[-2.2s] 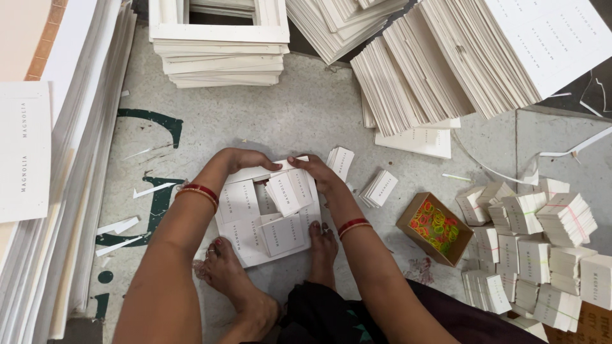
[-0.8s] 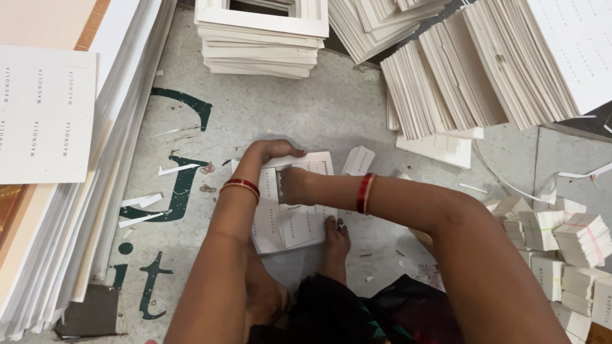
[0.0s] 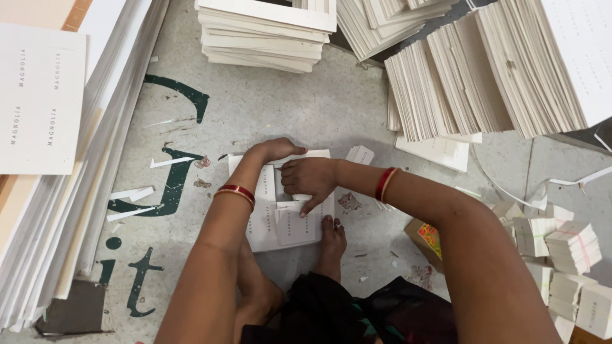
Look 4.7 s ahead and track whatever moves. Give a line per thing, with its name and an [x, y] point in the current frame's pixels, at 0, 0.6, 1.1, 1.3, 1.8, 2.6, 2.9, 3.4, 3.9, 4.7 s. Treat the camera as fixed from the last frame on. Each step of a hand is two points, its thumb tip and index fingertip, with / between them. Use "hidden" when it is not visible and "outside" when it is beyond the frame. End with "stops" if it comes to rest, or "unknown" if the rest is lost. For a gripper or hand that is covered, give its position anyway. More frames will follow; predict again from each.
stack of white die-cut tag sheets: [281, 204] [278, 205] [279, 204] [279, 202] [276, 197] [268, 196] [268, 196] [270, 196] [265, 200] [270, 203]
left hand: [307, 151]/[295, 157] [302, 147]/[294, 156] [307, 157]/[292, 161] [295, 148]/[288, 147] [262, 150]/[285, 157] [292, 154]/[283, 169] [292, 155]/[285, 166] [298, 159]/[292, 169] [296, 149]/[307, 160] [274, 102]/[255, 93]
right hand: [305, 217]/[298, 192] [299, 215]/[296, 194] [291, 208]/[296, 191] [290, 205]/[294, 190] [284, 201]/[277, 177] [290, 134]/[299, 151] [290, 131]/[297, 148] [294, 131]/[297, 145] [290, 135]/[295, 148] [291, 137]/[297, 153]

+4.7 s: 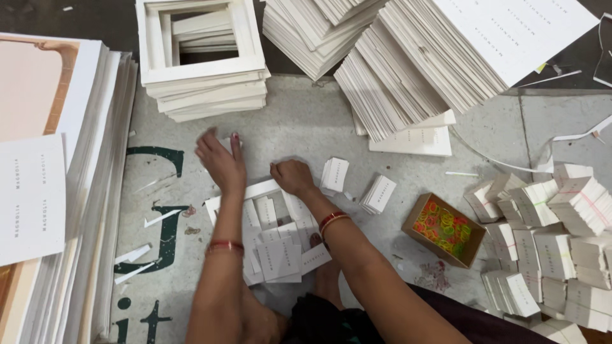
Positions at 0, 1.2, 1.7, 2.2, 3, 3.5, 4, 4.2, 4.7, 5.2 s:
bunch of white Magnolia tags: hidden hidden [299, 203] [300, 206] [255, 175] [251, 173] [274, 141] [243, 143] [235, 150] [237, 145]
left hand: [239, 139]/[220, 136] [299, 196]/[293, 200] [299, 200]/[301, 197] [302, 200]/[296, 203] [253, 177]/[250, 167] [253, 174]/[246, 161] [199, 135]/[191, 127] [204, 133]/[201, 137] [246, 149]/[215, 143] [247, 157]/[231, 128]
right hand: [271, 165]/[281, 178] [271, 163]/[285, 179] [265, 170]/[277, 179] [273, 167]/[287, 179] [269, 162]/[282, 171] [263, 180]/[260, 158] [271, 145]/[272, 135] [241, 145]/[244, 139] [233, 158]/[237, 155] [239, 157]/[239, 134]

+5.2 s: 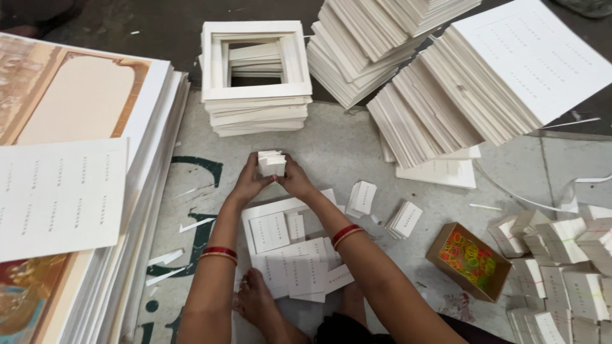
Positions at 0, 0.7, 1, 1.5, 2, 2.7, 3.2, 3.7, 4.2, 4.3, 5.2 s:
bunch of white Magnolia tags: [272, 163] [278, 162] [278, 161] [277, 158] [269, 183] [231, 174] [227, 179] [236, 185] [235, 190] [237, 190] [305, 192]
left hand: [281, 175]/[269, 147] [285, 175]/[276, 144] [287, 173]/[276, 140] [292, 167]/[275, 136] [275, 189]/[270, 173] [238, 185]/[228, 159] [234, 189]/[225, 162] [243, 190]/[236, 170] [242, 194]/[234, 173] [244, 194]/[236, 173] [298, 192]/[296, 174]
right hand: [272, 175]/[273, 153] [293, 171]/[288, 140] [289, 170]/[295, 133] [291, 173]/[282, 138] [352, 234]/[352, 229] [321, 254]/[327, 243] [295, 261]/[333, 248] [294, 261]/[324, 249] [281, 263]/[314, 243] [281, 261]/[310, 246] [312, 198]/[314, 186]

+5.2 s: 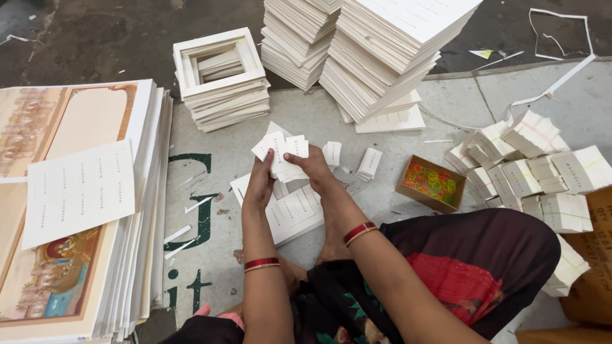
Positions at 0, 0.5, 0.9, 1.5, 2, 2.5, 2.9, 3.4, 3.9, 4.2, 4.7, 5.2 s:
bunch of white Magnolia tags: [279, 153] [283, 149] [276, 155] [272, 153] [265, 139] [280, 144] [268, 145] [283, 138] [268, 140] [268, 134] [265, 129] [267, 136]
left hand: [271, 150]/[270, 142] [279, 149]/[273, 139] [281, 157]/[278, 144] [275, 150]/[270, 141] [264, 140]/[261, 133] [285, 143]/[274, 131] [274, 143]/[267, 130] [302, 149]/[271, 131] [291, 149]/[257, 130] [287, 141]/[256, 123] [280, 137]/[261, 114] [279, 139]/[262, 121]
right hand: [285, 156]/[286, 149] [295, 137]/[296, 130] [296, 137]/[285, 119] [318, 119]/[316, 114] [275, 155]/[274, 130] [306, 122]/[300, 111] [343, 130]/[320, 122] [307, 143]/[301, 103] [306, 132]/[285, 110] [327, 131]/[309, 126] [287, 111]/[277, 109] [267, 136]/[273, 119]

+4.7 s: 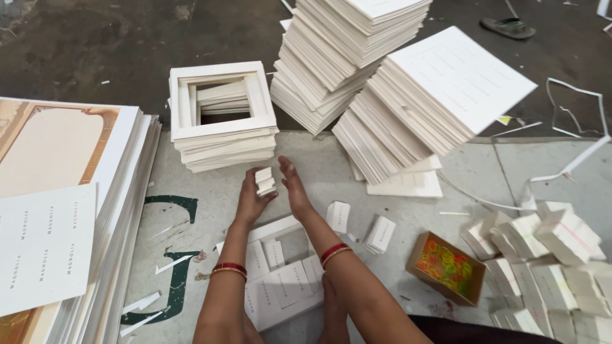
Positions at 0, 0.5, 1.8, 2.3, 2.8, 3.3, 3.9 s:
bunch of white Magnolia tags: [265, 181] [266, 186] [267, 186] [263, 214] [259, 220] [257, 221] [273, 226]
small stack of white tags: [338, 216] [338, 216] [338, 216] [338, 216] [337, 218] [324, 207] [328, 207]
left hand: [281, 191]/[262, 163] [278, 190]/[262, 167] [285, 194]/[263, 167] [261, 212]/[263, 200] [246, 217]/[261, 205] [246, 215]/[250, 205] [267, 215]/[257, 204]
right hand: [293, 164]/[281, 155] [266, 187]/[274, 166] [277, 169]/[270, 167] [392, 202]/[385, 206] [327, 213]/[350, 215] [320, 210]/[345, 201] [328, 205]/[329, 194]

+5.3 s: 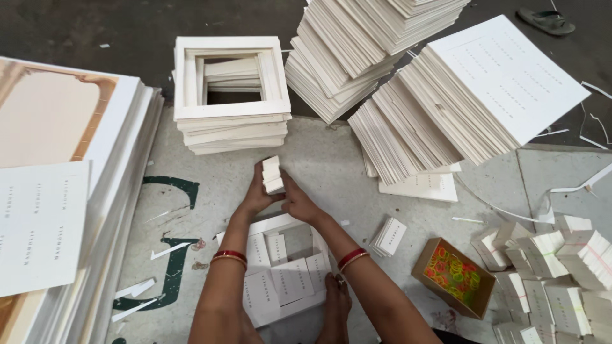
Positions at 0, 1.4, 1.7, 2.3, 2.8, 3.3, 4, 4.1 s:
bunch of white Magnolia tags: [273, 175] [274, 180] [270, 190] [335, 232] [348, 234] [337, 235] [355, 239] [375, 255]
thin rubber band: hidden hidden hidden hidden hidden hidden [418, 228] [409, 218]
left hand: [294, 192]/[274, 148] [293, 189]/[268, 152] [268, 193]/[275, 176] [331, 250]/[337, 214] [349, 246]/[349, 226] [324, 252]/[343, 208] [348, 260]/[356, 219] [366, 282]/[375, 231]
right hand: [284, 199]/[280, 162] [325, 155]/[305, 154] [361, 185]/[354, 182] [346, 278]/[351, 220] [423, 243]/[420, 229] [428, 258]/[423, 249] [423, 230]/[421, 229] [419, 227]/[414, 228]

